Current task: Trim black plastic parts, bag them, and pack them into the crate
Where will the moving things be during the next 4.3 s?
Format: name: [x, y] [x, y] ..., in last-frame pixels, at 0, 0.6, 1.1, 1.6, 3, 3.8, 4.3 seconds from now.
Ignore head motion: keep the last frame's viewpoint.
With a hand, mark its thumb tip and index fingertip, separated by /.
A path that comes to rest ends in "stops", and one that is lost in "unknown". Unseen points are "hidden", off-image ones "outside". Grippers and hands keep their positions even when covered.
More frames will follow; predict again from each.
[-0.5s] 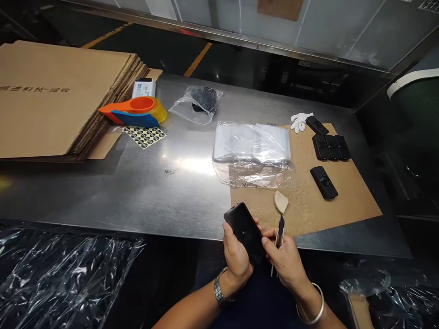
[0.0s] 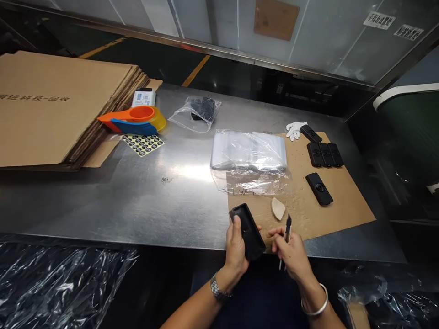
black plastic shell: [248, 231] [255, 220] [257, 222] [257, 222] [257, 222] [268, 248] [265, 240]
cream utility knife: [285, 241] [307, 215] stops
small clear plastic bag: hidden hidden hidden [261, 174] [254, 184] [251, 213] [259, 215]
left hand: [236, 216]/[252, 219] [252, 205]/[248, 197] [243, 204]/[245, 196] [259, 183]/[264, 177] [249, 186]/[248, 180] [241, 213]/[242, 218] [252, 227]/[250, 232]
right hand: [276, 232]/[271, 233] [293, 204]/[289, 199] [251, 188]/[253, 188] [260, 173]/[262, 170] [263, 188]/[263, 194] [280, 252]/[276, 253] [277, 247]/[272, 249]

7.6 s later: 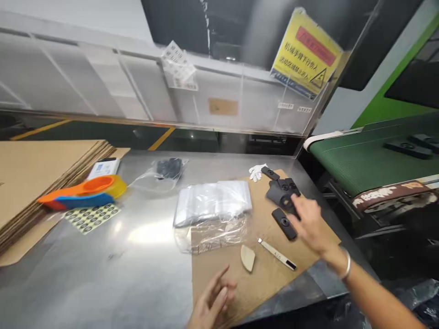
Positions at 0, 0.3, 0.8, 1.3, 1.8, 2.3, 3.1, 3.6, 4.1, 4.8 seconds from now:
black plastic shell: [283, 197] [198, 300] [196, 326] outside outside [181, 323] outside [193, 322] [184, 313] outside
beige sanding pad: [248, 258] [248, 258] outside [205, 314] [206, 310] [211, 307] [200, 302] [192, 316] [221, 311] [239, 262]
right hand: [293, 214]/[294, 197] [230, 294]/[230, 265] outside/[188, 320] outside/[177, 323] outside/[181, 317] [212, 320]/[205, 293] [204, 323]/[184, 303] outside/[180, 311] [226, 316]/[213, 293] [215, 306]/[209, 286]

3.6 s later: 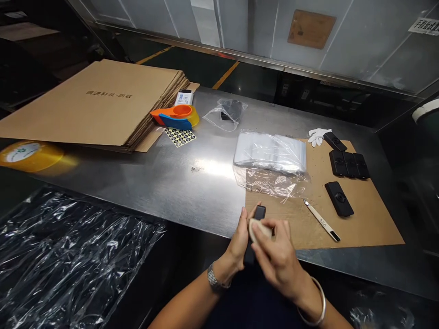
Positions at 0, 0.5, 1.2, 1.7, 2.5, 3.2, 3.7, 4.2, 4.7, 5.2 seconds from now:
black plastic shell: [254, 235] [249, 226] [261, 247] [263, 258] [264, 258] [250, 229] [239, 217] [238, 218] [235, 219] [233, 219]
cream utility knife: [322, 220] [322, 220] [322, 220] [322, 220] [322, 220] [322, 219] [267, 274] [262, 275] stops
beige sanding pad: [259, 231] [274, 239] [290, 213] stops
left hand: [247, 207]/[262, 205] [246, 203]/[257, 208] [268, 241]/[272, 231] [270, 256]/[273, 246] [271, 256]/[274, 247] [237, 206]/[261, 219] [223, 198]/[248, 197] [219, 200]/[239, 188] [215, 203]/[233, 187] [211, 204]/[231, 187]
right hand: [261, 246]/[253, 224] [277, 244]/[272, 225] [276, 234]/[272, 218] [278, 247]/[274, 242] [278, 247]/[277, 245] [319, 214]/[317, 217] [259, 266]/[258, 283] [253, 265]/[259, 287] [251, 268]/[259, 289] [254, 266]/[261, 288]

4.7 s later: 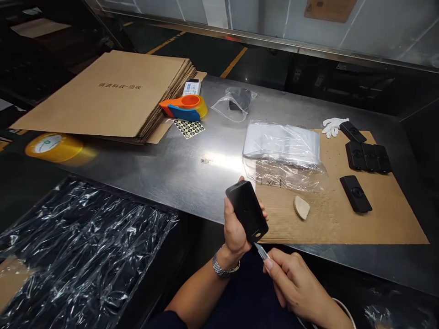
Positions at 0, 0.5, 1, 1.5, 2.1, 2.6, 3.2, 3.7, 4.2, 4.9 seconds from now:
black plastic shell: [247, 212] [245, 211] [244, 211] [231, 215] [229, 217] [239, 210] [253, 216] stops
cream utility knife: [274, 270] [276, 269] [277, 268] [274, 263] [274, 263] [290, 239] [282, 243] [280, 242] [296, 234] [292, 256]
left hand: [226, 196]/[243, 179] [223, 196]/[242, 179] [221, 198]/[239, 179] [202, 214]/[212, 186] [198, 221]/[205, 188] [216, 195]/[245, 192] [234, 196]/[255, 188] [237, 198]/[251, 187] [235, 194]/[264, 208] [231, 197]/[252, 185]
right hand: [264, 261]/[273, 283] [267, 259]/[275, 281] [267, 261]/[274, 282] [278, 267]/[267, 240] [280, 266]/[267, 242] [297, 241]/[281, 221] [262, 247]/[269, 226] [263, 250]/[268, 228] [285, 233]/[281, 220] [289, 258]/[281, 238]

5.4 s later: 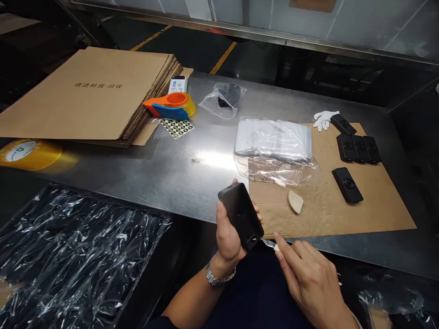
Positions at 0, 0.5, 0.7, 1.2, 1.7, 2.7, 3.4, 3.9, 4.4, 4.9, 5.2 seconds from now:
black plastic shell: [241, 216] [240, 216] [241, 216] [243, 214] [245, 215] [267, 223] [271, 240] [274, 250] [273, 248] [261, 229] [269, 243]
cream utility knife: [285, 251] [285, 252] [285, 252] [291, 251] [287, 248] [274, 245] [290, 228] [299, 222] [298, 219] [286, 243] [297, 213]
left hand: [220, 199]/[237, 182] [219, 199]/[237, 181] [219, 200]/[235, 182] [223, 194]/[244, 184] [226, 193]/[245, 184] [260, 201]/[277, 220] [269, 211]/[288, 236] [271, 219]/[291, 253] [269, 217]/[289, 247] unknown
right hand: [282, 254]/[274, 234] [282, 254]/[275, 234] [282, 255]/[274, 234] [285, 252]/[278, 238] [283, 248]/[283, 254] [261, 250]/[272, 257] [272, 233]/[275, 211] [282, 221]/[279, 223] [284, 214]/[287, 224] [272, 239]/[283, 254] [282, 208]/[288, 218]

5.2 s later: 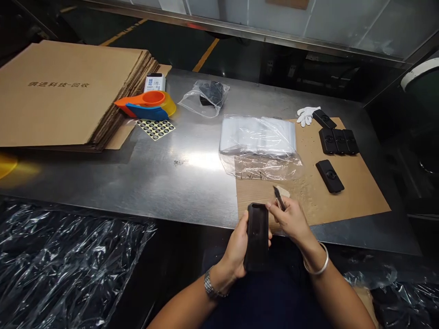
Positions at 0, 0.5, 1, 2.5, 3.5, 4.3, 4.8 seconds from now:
black plastic shell: [257, 238] [257, 232] [257, 237] [251, 223] [257, 234] [260, 238] [260, 240]
cream utility knife: [283, 207] [279, 222] [301, 200] [289, 246] [275, 232] [276, 233] [282, 228]
left hand: [247, 211]/[268, 226] [246, 209]/[263, 207] [248, 209]/[273, 233] [239, 206]/[242, 197] [252, 227]/[242, 210] [256, 228]/[247, 213] [254, 227]/[247, 214]
right hand: [268, 203]/[275, 212] [265, 218]/[267, 224] [291, 189]/[289, 196] [283, 254]/[275, 224] [271, 230]/[263, 227] [271, 230]/[264, 223] [271, 222]/[264, 224]

